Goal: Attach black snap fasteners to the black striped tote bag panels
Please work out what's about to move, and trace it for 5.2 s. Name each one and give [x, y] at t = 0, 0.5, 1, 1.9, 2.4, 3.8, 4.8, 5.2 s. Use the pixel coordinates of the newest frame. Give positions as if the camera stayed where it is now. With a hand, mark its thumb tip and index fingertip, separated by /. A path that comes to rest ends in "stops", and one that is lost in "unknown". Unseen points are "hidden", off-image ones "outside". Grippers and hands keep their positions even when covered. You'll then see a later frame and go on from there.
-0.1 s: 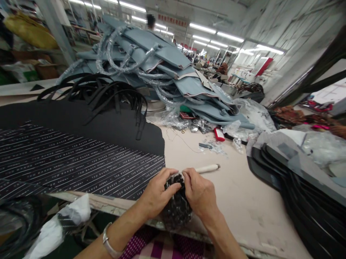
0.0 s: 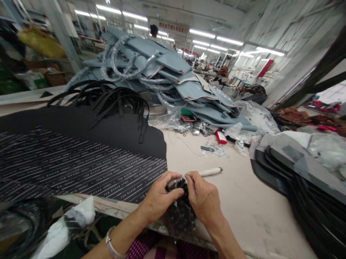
clear plastic bag of black fasteners: [181, 205] [186, 213] [187, 215] [191, 222] [190, 220] [188, 219] [192, 216] [191, 218]
left hand: [184, 193]/[185, 181] [184, 200]/[184, 179] [184, 197]/[186, 180] [190, 199]/[191, 185] [189, 196]/[189, 185] [186, 192]/[185, 183] outside/[194, 229] [195, 252]/[193, 242]
right hand: [192, 180]/[188, 183] [189, 180]/[185, 183] [187, 203]/[187, 185] [193, 208]/[195, 200] [196, 217]/[196, 195] [201, 232]/[195, 219] [201, 224]/[197, 219] [196, 215]/[195, 209]

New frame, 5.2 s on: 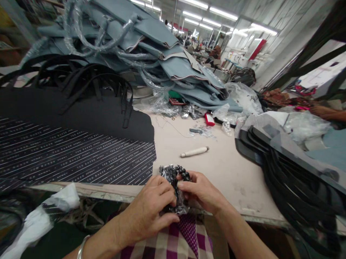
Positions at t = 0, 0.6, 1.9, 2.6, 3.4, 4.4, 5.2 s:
clear plastic bag of black fasteners: [174, 189] [173, 185] [170, 189] [169, 188] [170, 187] [169, 191] [165, 192]
short strip of black fasteners: [184, 174] [211, 165] [213, 171] stops
small cluster of black fasteners: hidden hidden hidden hidden [183, 205] [206, 182] [206, 182]
left hand: [177, 215]/[174, 208] [173, 207]/[176, 208] [165, 215]/[167, 222] [160, 213]/[164, 222] [159, 212]/[164, 222] [168, 173]/[167, 176] [163, 175]/[168, 169]
right hand: [177, 186]/[178, 182] [207, 174]/[211, 176] [186, 211]/[182, 221] [174, 216]/[175, 196] [178, 217]/[178, 206] [174, 182]/[174, 172] [170, 182]/[167, 173]

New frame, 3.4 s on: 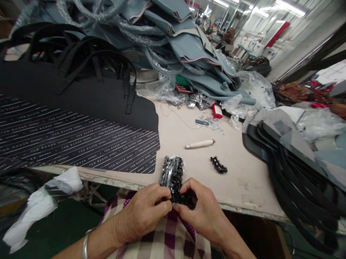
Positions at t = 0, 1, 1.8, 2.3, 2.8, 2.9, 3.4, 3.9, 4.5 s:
clear plastic bag of black fasteners: [173, 178] [173, 183] [169, 183] [169, 183] [169, 184] [169, 185] [169, 184] stops
small cluster of black fasteners: [187, 197] [211, 175] stops
left hand: [162, 202]/[167, 212] [172, 164]/[171, 167] [167, 166]/[172, 161] [167, 166]/[172, 162] [169, 166]/[172, 162] [169, 165]/[172, 162] [169, 165]/[172, 163] [164, 180]/[176, 164] [162, 193]/[175, 163]
right hand: [181, 208]/[181, 198] [178, 174]/[178, 164] [174, 174]/[171, 164] [172, 178]/[169, 169] [170, 185]/[167, 174] [171, 188]/[167, 179] [173, 202]/[169, 187] [174, 201]/[167, 188] [174, 206]/[173, 193]

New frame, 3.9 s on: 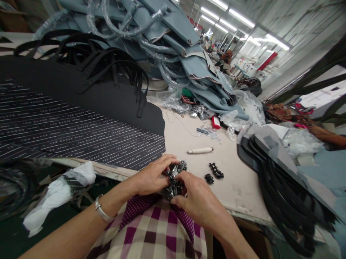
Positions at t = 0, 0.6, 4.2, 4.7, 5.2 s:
clear plastic bag of black fasteners: [175, 181] [175, 180] [190, 164] [202, 164] [212, 172]
left hand: [171, 179]/[182, 166] [169, 191]/[181, 164] [190, 140]/[197, 141] [190, 146]/[197, 145] [214, 166]/[195, 145]
right hand: [180, 197]/[174, 186] [180, 202]/[180, 190] [230, 173]/[229, 170] [228, 176]/[230, 167] [208, 183]/[213, 168]

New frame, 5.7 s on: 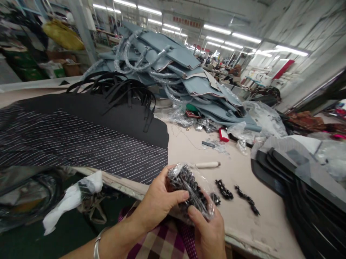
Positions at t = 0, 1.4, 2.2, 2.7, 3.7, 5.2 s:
clear plastic bag of black fasteners: [189, 191] [185, 198] [180, 199] [176, 200] [179, 198] [180, 196]
left hand: [191, 195]/[183, 169] [182, 195]/[178, 180] [178, 191]/[173, 180] [180, 193]/[174, 181] [176, 193]/[179, 183] [180, 204]/[179, 186]
right hand: [191, 206]/[194, 188] [184, 208]/[188, 193] [178, 209]/[183, 193] [176, 211]/[178, 195] [186, 205]/[184, 194] [186, 203]/[185, 194]

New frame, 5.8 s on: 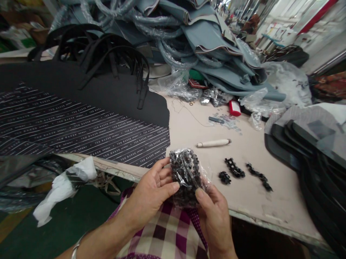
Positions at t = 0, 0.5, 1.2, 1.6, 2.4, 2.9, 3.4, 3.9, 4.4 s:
clear plastic bag of black fasteners: [187, 178] [167, 185] [163, 187] [162, 184] [159, 184] [158, 184] [158, 188] [162, 181] [184, 185]
left hand: [183, 184]/[176, 158] [159, 160]/[187, 176] [152, 162]/[186, 172] [153, 160]/[183, 164] [150, 158]/[181, 160] [147, 158]/[180, 159] [147, 160]/[180, 161] [152, 160]/[181, 160] [164, 172]/[175, 157]
right hand: [196, 189]/[193, 174] [169, 228]/[173, 196] [168, 219]/[166, 206] [172, 221]/[170, 205] [187, 213]/[184, 197] [185, 211]/[180, 196] [181, 208]/[180, 189] [167, 213]/[179, 183] [192, 201]/[186, 174]

